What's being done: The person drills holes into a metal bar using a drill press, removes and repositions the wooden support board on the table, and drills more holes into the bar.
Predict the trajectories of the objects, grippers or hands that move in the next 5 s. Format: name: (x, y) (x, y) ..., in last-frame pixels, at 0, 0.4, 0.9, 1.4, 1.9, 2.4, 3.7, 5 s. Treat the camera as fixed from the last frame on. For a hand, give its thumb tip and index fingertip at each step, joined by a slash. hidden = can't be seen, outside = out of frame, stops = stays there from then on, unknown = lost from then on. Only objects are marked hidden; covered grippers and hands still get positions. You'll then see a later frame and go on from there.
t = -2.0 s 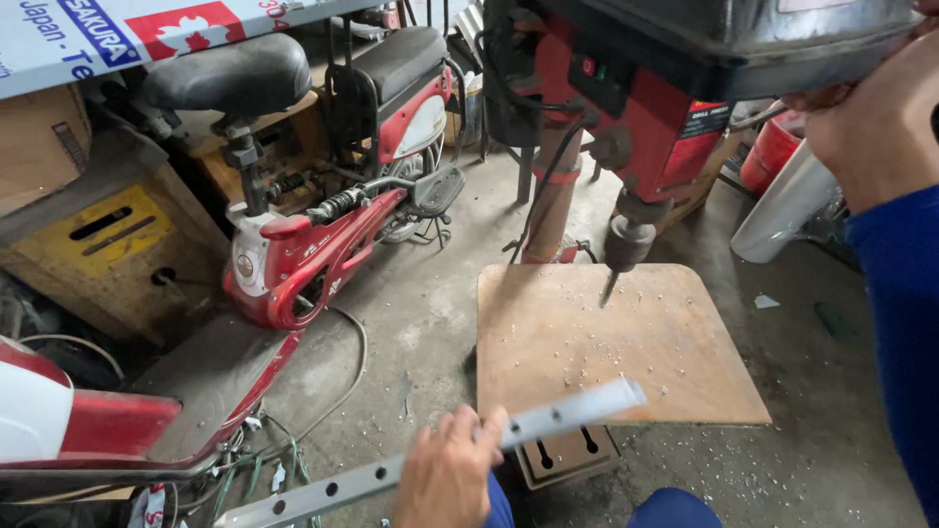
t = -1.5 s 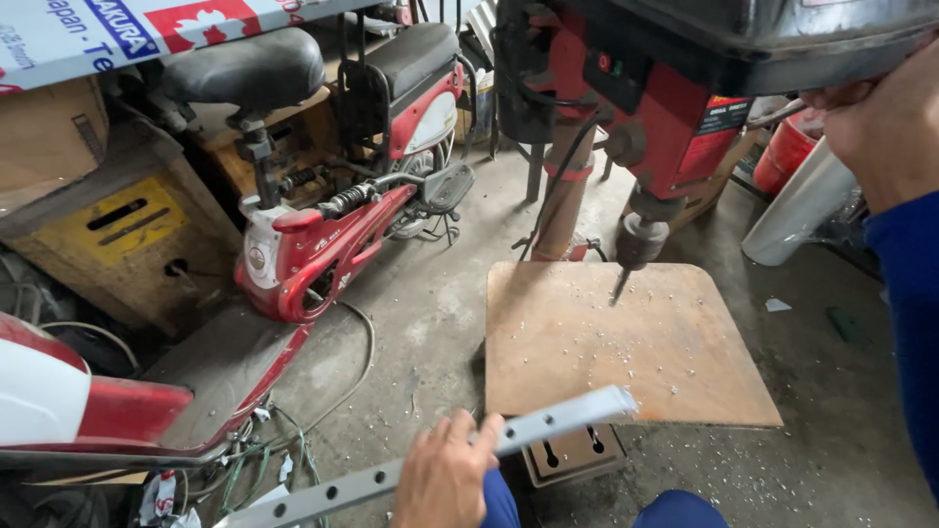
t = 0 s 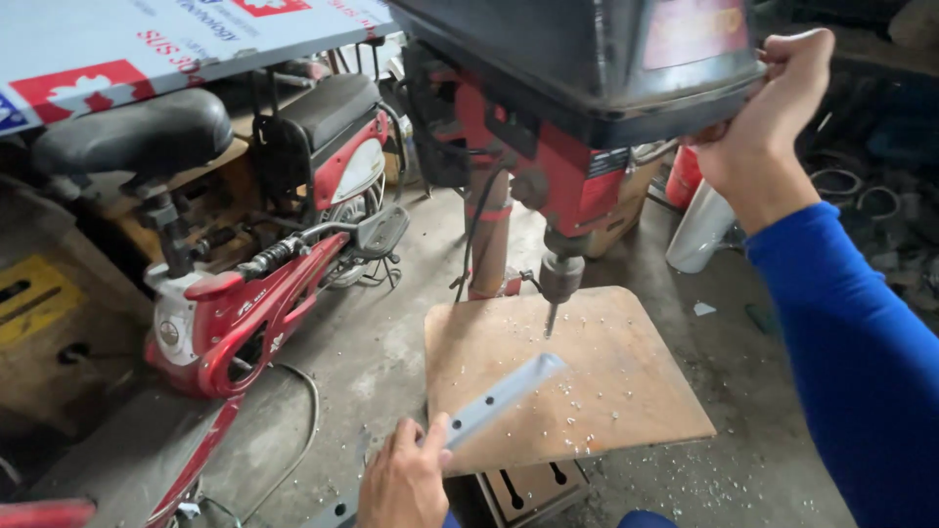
square metal bar with holes: (403, 459) (411, 448) (428, 389) (429, 362) (428, 361) (426, 357) (428, 349) (428, 349)
left hand: (445, 457)/(446, 413) (469, 444)/(483, 405) (462, 392)/(475, 372) (496, 370)/(479, 333) (505, 356)/(501, 347) (511, 352)/(508, 337) (527, 356)/(507, 338) (526, 354)/(510, 339)
right hand: (787, 31)/(757, 79) (783, 37)/(762, 81) (775, 32)/(757, 79) (777, 29)/(755, 78) outside/(721, 26) outside/(696, 3) outside/(731, 29) outside/(728, 34)

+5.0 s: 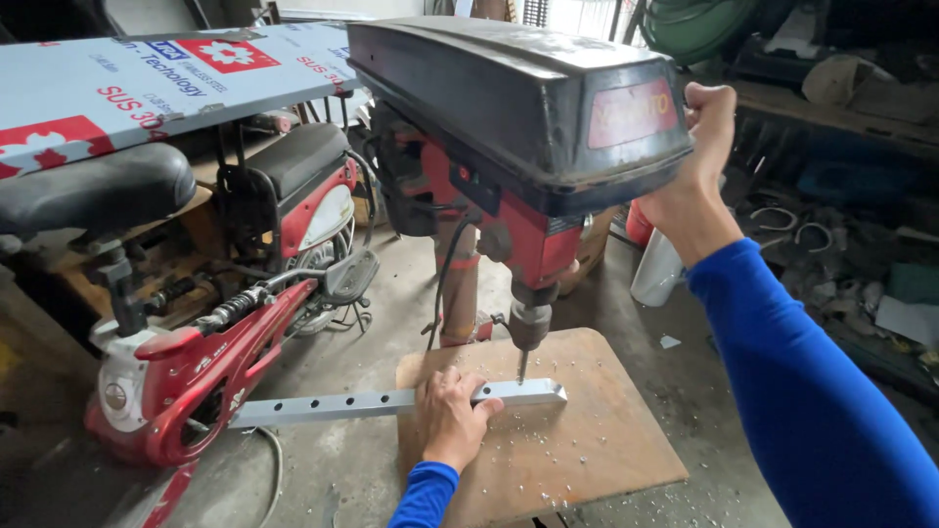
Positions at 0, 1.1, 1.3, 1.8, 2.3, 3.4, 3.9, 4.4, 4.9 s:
right hand: (698, 77)/(667, 104) (726, 121)/(722, 171) (730, 120)/(725, 171) (730, 130)/(724, 181) (737, 123)/(723, 174) (746, 155)/(723, 200) (739, 132)/(726, 178) (733, 114)/(721, 151) (750, 107)/(724, 164)

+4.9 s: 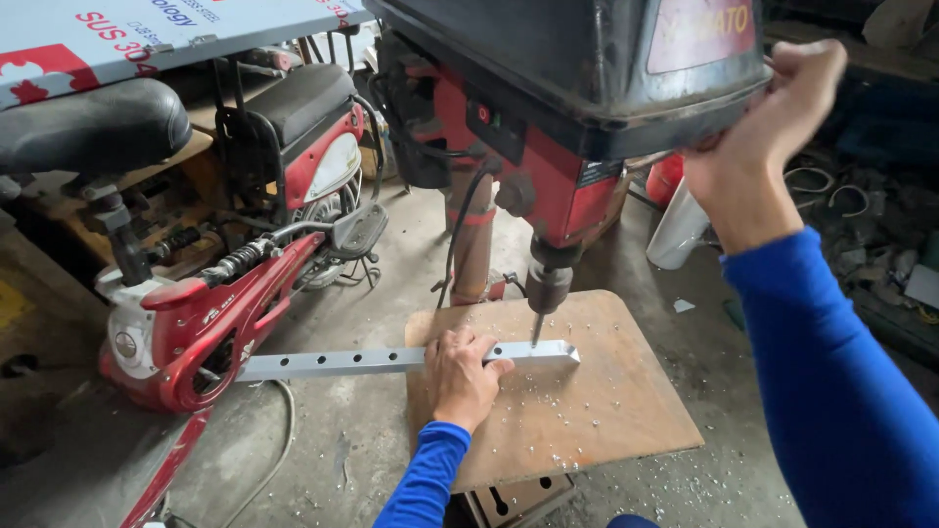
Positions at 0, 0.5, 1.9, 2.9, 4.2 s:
drill press feed handle with red knobs: (657, 158) (652, 171) (650, 161) (656, 162) (653, 180)
right hand: (824, 39)/(782, 109) (804, 88)/(775, 143) (788, 44)/(756, 82) (799, 50)/(767, 85) (816, 120)/(769, 178)

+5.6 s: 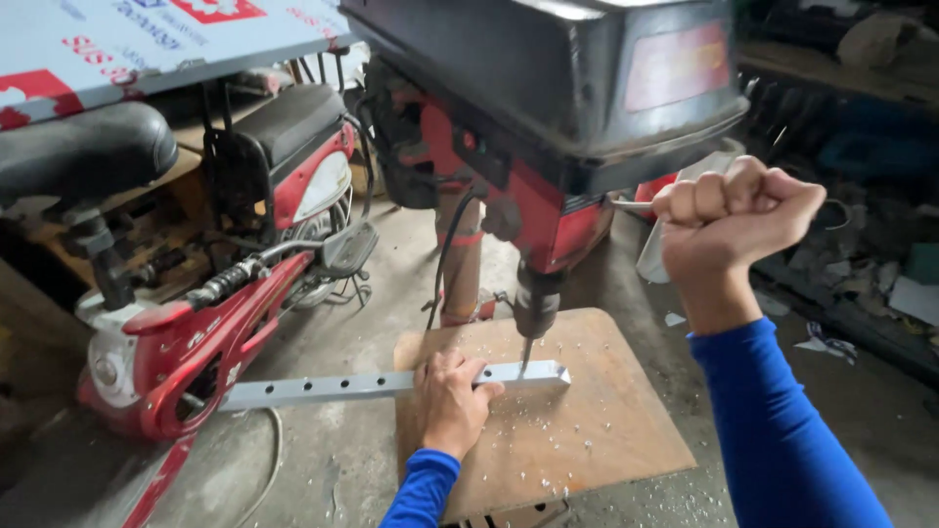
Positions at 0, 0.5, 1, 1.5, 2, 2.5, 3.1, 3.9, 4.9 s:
right hand: (786, 162)/(752, 208) (783, 117)/(765, 172) (790, 164)/(758, 212) (791, 145)/(756, 202) (791, 161)/(751, 215) (796, 161)/(762, 211) (792, 99)/(762, 162) (782, 184)/(746, 232) (775, 198)/(733, 242)

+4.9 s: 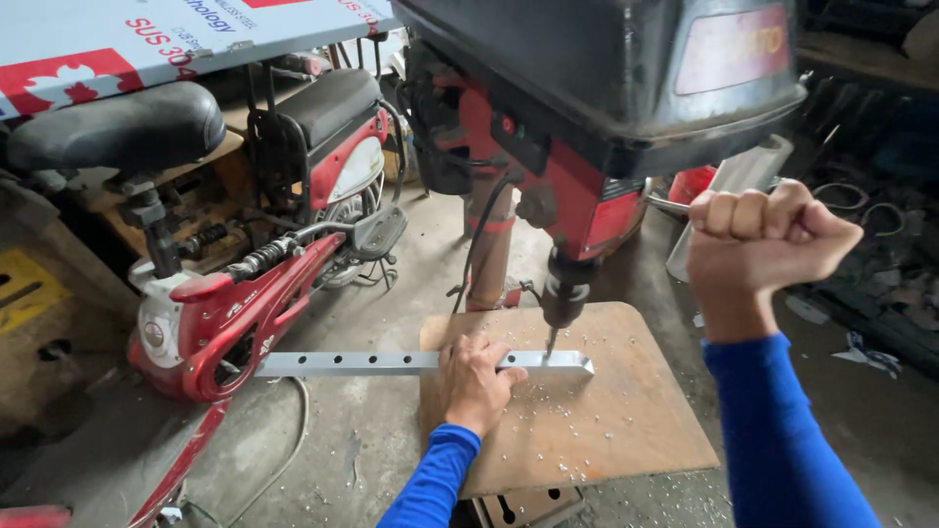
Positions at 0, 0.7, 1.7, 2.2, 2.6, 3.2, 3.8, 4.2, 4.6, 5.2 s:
square metal bar with holes: (424, 364) (424, 359) (429, 362) (426, 359) (424, 362) (420, 357) (375, 374) (437, 455) (622, 446) (797, 480)
drill press feed handle with red knobs: (675, 207) (686, 188) (692, 166) (687, 169) (679, 192) (679, 170) (577, 178) (582, 144) (760, 216) (760, 216)
left hand: (524, 372)/(509, 358) (527, 370)/(513, 353) (530, 373)/(514, 356) (526, 370)/(513, 351) (526, 372)/(512, 354) (520, 370)/(508, 353) (399, 386)/(397, 365) (500, 441)/(499, 431) (676, 479)/(673, 464) (444, 426)/(404, 419)
right hand: (828, 194)/(779, 238) (844, 132)/(806, 176) (846, 86)/(801, 104) (853, 86)/(819, 141) (843, 131)/(803, 186) (828, 50)/(794, 75) (704, 45)/(664, 59) (711, 59)/(675, 63) (702, 511)/(712, 425) (807, 522)/(831, 509)

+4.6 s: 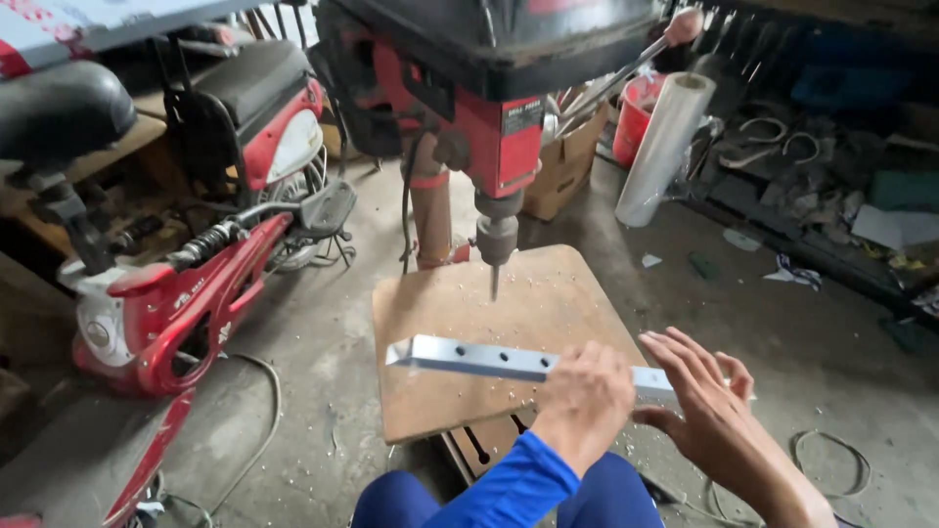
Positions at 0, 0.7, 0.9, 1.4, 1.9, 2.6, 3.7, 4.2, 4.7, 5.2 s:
square metal bar with holes: (569, 371) (732, 386) (769, 371) (797, 353) (935, 378) outside (860, 416) (678, 454) (583, 466) (540, 460)
wooden support board: (502, 337) (496, 336) (499, 348) (515, 366) (663, 404) (690, 353) (667, 408) (652, 438) (529, 432) (523, 422)
drill press feed handle with red knobs: (594, 95) (594, 95) (594, 95) (594, 95) (594, 95) (594, 95) (594, 95) (594, 95) (594, 95) (563, 153)
left hand: (617, 392)/(614, 380) (405, 377)/(367, 377) (388, 385)/(411, 394) (477, 403)/(479, 397) (644, 418)/(638, 417) (682, 409)/(655, 400) (630, 413)/(607, 402) (600, 398)/(584, 384) (496, 389)/(494, 374) (432, 411)/(435, 397)
right hand: (639, 414)/(641, 338) (742, 419)/(761, 406) (741, 402)/(763, 391) (748, 379)/(762, 358) (852, 406)/(878, 399) (845, 401)/(862, 392) (809, 431)/(822, 418) (736, 468)/(708, 436) (583, 254)/(604, 201) (615, 194)/(637, 176)

